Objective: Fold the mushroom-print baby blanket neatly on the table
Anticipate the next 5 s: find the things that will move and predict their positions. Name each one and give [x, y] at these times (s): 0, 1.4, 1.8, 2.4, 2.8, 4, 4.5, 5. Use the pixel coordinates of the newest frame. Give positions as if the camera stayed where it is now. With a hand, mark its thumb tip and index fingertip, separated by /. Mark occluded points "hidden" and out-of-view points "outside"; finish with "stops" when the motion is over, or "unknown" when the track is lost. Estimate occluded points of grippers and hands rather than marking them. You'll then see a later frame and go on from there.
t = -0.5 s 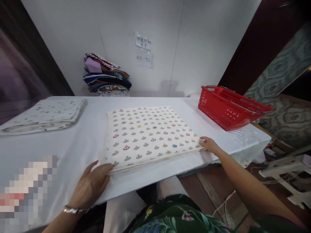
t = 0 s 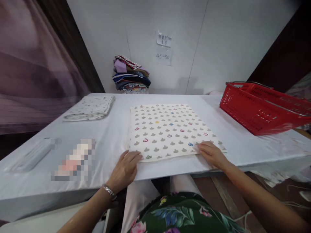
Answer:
left hand: [134, 165]/[143, 157] [165, 156]/[165, 158] [166, 158]/[165, 158] [165, 155]/[164, 157] [166, 155]/[164, 156] [173, 156]/[172, 157] [172, 153]/[172, 154] [172, 153]/[172, 155]
right hand: [202, 150]/[197, 148] [194, 154]/[190, 155] [194, 153]/[190, 154] [195, 152]/[191, 152] [194, 151]/[191, 152] [192, 152]/[190, 154] [190, 154]/[189, 155] [189, 153]/[187, 154]

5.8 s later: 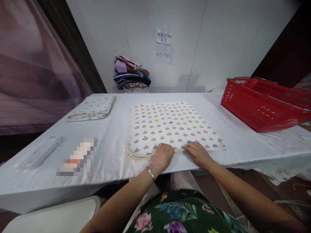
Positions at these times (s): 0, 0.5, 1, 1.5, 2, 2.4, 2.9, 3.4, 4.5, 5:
right hand: [187, 151]/[184, 149] [189, 149]/[186, 148] [189, 149]/[186, 151] [190, 151]/[185, 151] [192, 150]/[185, 149] [194, 149]/[185, 149] [192, 147]/[186, 147] [191, 149]/[187, 150] [210, 148]/[205, 143] [224, 148]/[220, 146]

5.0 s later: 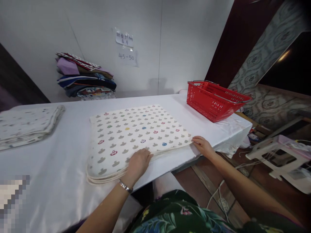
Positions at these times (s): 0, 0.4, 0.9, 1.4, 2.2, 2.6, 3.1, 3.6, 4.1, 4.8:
right hand: [194, 142]/[191, 142] [194, 141]/[192, 140] [194, 142]/[191, 142] [193, 142]/[192, 142] [198, 144]/[198, 146] [197, 144]/[197, 146] [195, 144]/[195, 143] [191, 144]/[188, 143] [189, 143]/[187, 144] [190, 145]/[188, 147]

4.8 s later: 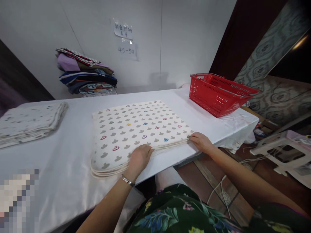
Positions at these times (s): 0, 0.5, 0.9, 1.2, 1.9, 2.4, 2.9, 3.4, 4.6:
left hand: [153, 150]/[151, 153] [153, 149]/[151, 153] [153, 150]/[151, 153] [153, 150]/[151, 152] [153, 152]/[155, 146] [154, 152]/[160, 147] [155, 152]/[159, 149] stops
right hand: [192, 141]/[190, 143] [191, 140]/[190, 143] [191, 141]/[189, 142] [194, 138]/[193, 141] [194, 138]/[189, 136] [191, 142]/[188, 141] [192, 141]/[189, 141] [192, 142]/[189, 143] [179, 126]/[177, 127]

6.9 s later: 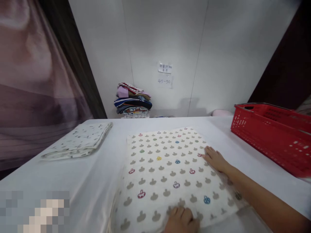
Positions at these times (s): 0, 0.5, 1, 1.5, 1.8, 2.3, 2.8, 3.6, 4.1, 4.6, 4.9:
left hand: [193, 219]/[192, 225] [196, 223]/[200, 220] [196, 219]/[198, 215] [196, 216]/[197, 213] [196, 213]/[197, 212] [196, 214]/[197, 213] [197, 217]/[198, 214] [200, 224]/[202, 215] [218, 217]/[221, 216] [219, 214]/[218, 214] [219, 213]/[215, 209]
right hand: [203, 154]/[203, 148] [260, 201]/[249, 190] [258, 208]/[247, 197] [259, 210]/[248, 192] [239, 220]/[231, 195] [245, 205]/[236, 192] [261, 205]/[259, 201] [263, 208]/[255, 204] [255, 209]/[248, 202] [254, 210]/[248, 208] [244, 213]/[237, 202]

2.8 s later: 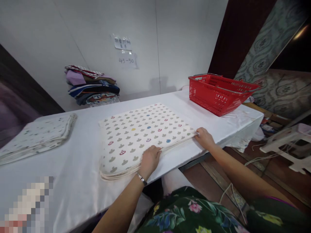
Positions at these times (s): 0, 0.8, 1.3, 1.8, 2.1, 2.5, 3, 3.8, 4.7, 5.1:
left hand: [160, 152]/[162, 150] [161, 153]/[163, 150] [171, 147]/[174, 147] [173, 146]/[173, 147] [173, 146]/[172, 145] [174, 147]/[173, 148] [175, 151]/[174, 150] [120, 179]/[125, 170] [107, 170]/[109, 164] [103, 150]/[103, 151]
right hand: [197, 135]/[196, 134] [197, 136]/[195, 136] [193, 137]/[190, 136] [192, 138]/[190, 139] [187, 141]/[185, 138] [188, 141]/[184, 140] [178, 154]/[173, 146] [168, 168]/[161, 155] [152, 171]/[144, 159] [150, 175]/[140, 164]

